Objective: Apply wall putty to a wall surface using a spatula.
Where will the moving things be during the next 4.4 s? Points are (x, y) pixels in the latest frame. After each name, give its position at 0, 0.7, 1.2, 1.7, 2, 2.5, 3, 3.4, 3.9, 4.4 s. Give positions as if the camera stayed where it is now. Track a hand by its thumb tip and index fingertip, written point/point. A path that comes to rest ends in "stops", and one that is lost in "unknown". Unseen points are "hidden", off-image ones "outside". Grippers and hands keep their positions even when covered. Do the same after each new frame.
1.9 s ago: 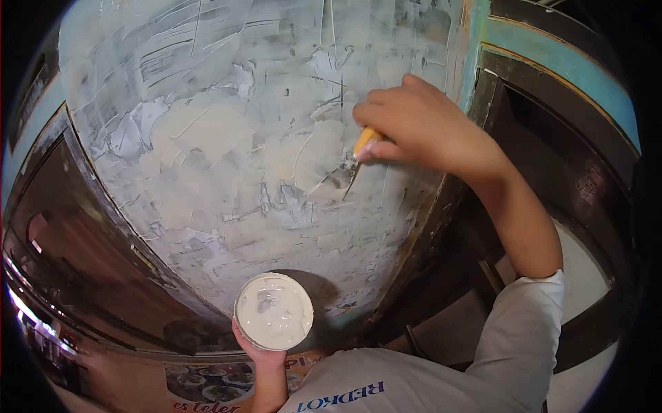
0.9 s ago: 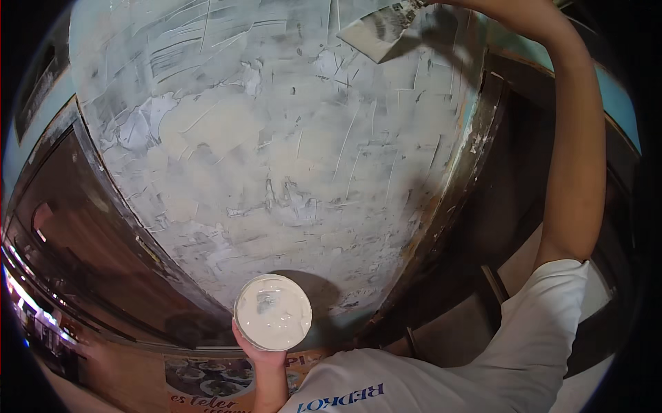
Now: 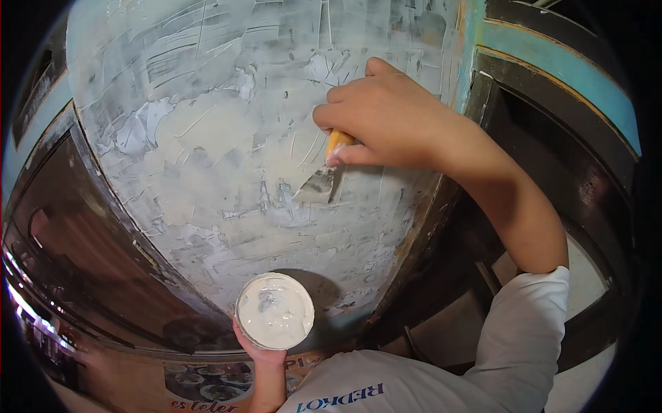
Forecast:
putty spatula with yellow handle: (329, 171) (316, 176) (319, 39) (343, 0) (318, 135) outside (305, 302) (308, 311) (292, 293) (296, 279)
round tub of white putty: hidden (271, 316) (268, 318) (264, 320) (262, 321) (265, 319) (268, 317) (264, 314) (265, 306) (263, 300)
right hand: (342, 144)/(345, 120) (321, 160)/(324, 137) outside outside (330, 108)/(332, 71) outside (320, 298)/(325, 282) (328, 309)/(317, 301) (322, 293)/(309, 280) (335, 280)/(319, 271)

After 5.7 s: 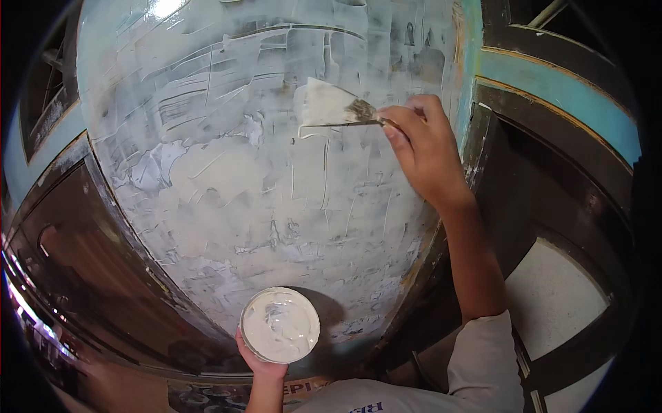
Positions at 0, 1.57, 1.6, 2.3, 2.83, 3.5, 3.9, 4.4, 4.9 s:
putty spatula with yellow handle: (360, 112) (403, 158) (398, 156) (384, 152) (387, 157) (377, 189) (414, 201) (385, 167) (390, 176)
left hand: (237, 327)/(255, 306) (237, 334)/(255, 312) (238, 333)/(256, 312) (241, 333)/(260, 313) stops
right hand: (390, 134)/(383, 117) (420, 197)/(416, 184) (414, 197)/(409, 185) (394, 192)/(392, 179) (395, 200)/(391, 188) (383, 220)/(375, 218) (406, 232)/(409, 218) (395, 201)/(406, 183) (400, 211)/(409, 193)

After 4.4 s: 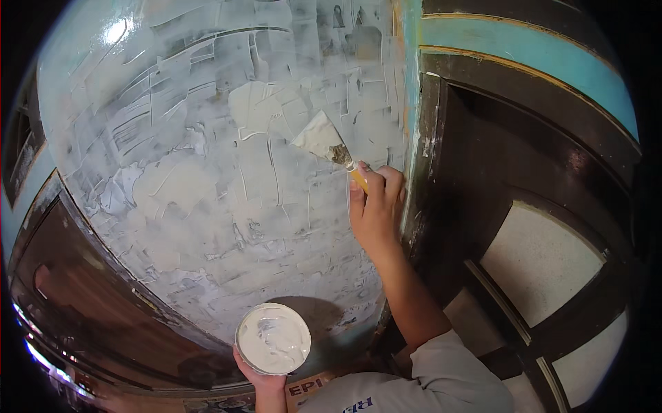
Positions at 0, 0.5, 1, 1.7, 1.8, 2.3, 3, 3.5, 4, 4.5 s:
putty spatula with yellow handle: (338, 154) (346, 162) (357, 150) (374, 177) (377, 191) (371, 153) (370, 149) (372, 140) (377, 140) (378, 146)
right hand: (355, 186)/(362, 166) (363, 195)/(368, 176) (367, 185)/(382, 164) (377, 209)/(389, 194) (384, 216)/(393, 202) (384, 183)/(380, 171) (387, 179)/(388, 177) (389, 176)/(392, 160) (387, 173)/(383, 161) (389, 183)/(383, 174)

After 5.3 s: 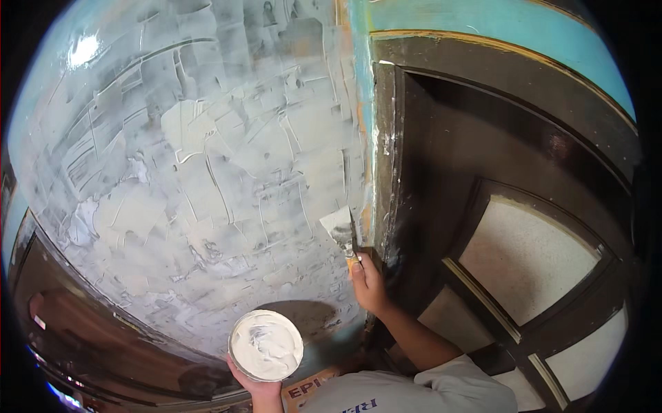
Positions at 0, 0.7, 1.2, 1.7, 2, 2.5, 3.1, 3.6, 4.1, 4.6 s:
putty spatula with yellow handle: (345, 242) (351, 250) (341, 241) (347, 229) (356, 259) (361, 263) (301, 325) (311, 323) (343, 305) (359, 250)
round tub of white putty: (266, 346) (269, 347) (276, 345) (281, 344) (280, 348) (291, 346) (283, 340) (277, 345) (293, 339) (290, 344)
left hand: (228, 352)/(241, 330) (233, 353)/(245, 330) (239, 352)/(253, 329) (243, 354)/(257, 330) (243, 356)/(256, 331) (252, 356)/(266, 332) (245, 355)/(256, 328) (240, 359)/(251, 332) (252, 345)/(269, 322) (251, 346)/(269, 325)
right hand: (352, 264)/(349, 258) (359, 273)/(356, 268) (349, 264)/(346, 259) (354, 253)/(351, 249) (363, 280)/(359, 275) (367, 279)/(363, 277) (331, 325)/(311, 319) (332, 323)/(321, 318) (365, 310)/(353, 310) (362, 277)/(368, 262)

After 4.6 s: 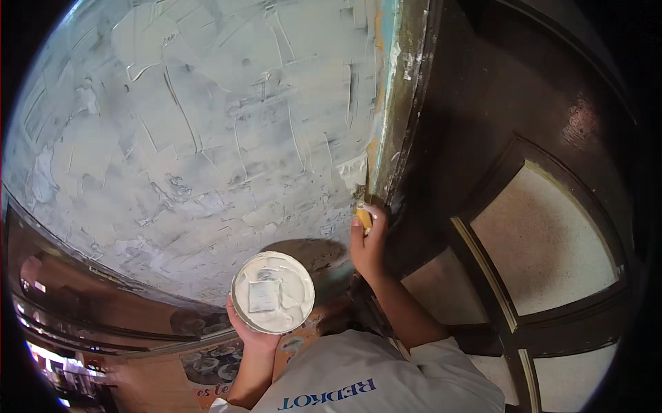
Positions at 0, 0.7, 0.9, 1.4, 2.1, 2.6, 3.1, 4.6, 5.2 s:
putty spatula with yellow handle: (358, 192) (360, 223) (365, 211) (360, 221) (353, 220) (353, 226) (358, 220) (353, 232) (336, 219)
right hand: (358, 223)/(367, 207) (357, 245)/(364, 235) (364, 235)/(370, 225) (359, 242)/(366, 231) (352, 230)/(349, 235) (353, 242)/(351, 240) (359, 236)/(355, 236) (355, 251)/(352, 245) (340, 237)/(339, 237)

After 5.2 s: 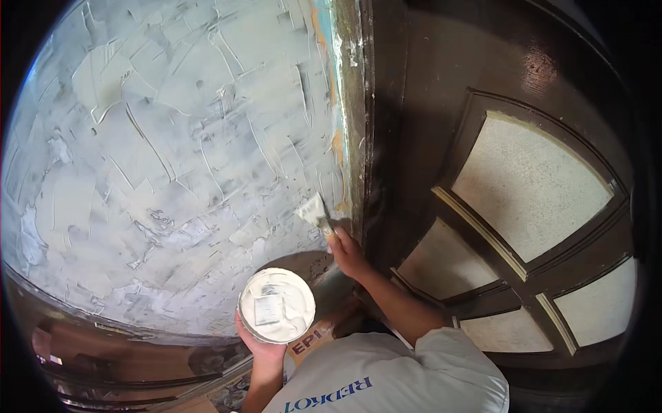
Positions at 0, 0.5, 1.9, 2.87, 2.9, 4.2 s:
putty spatula with yellow handle: (322, 221) (342, 244) (336, 232) (334, 245) (336, 245) (343, 214)
round tub of white putty: (276, 306) (275, 307) (275, 312) (272, 311) (272, 311) (289, 301)
right hand: (329, 238)/(329, 238) (345, 261)/(345, 259) (333, 248)/(340, 240) (332, 258)/(339, 252) (336, 263)/(343, 257) (343, 235)/(346, 225)

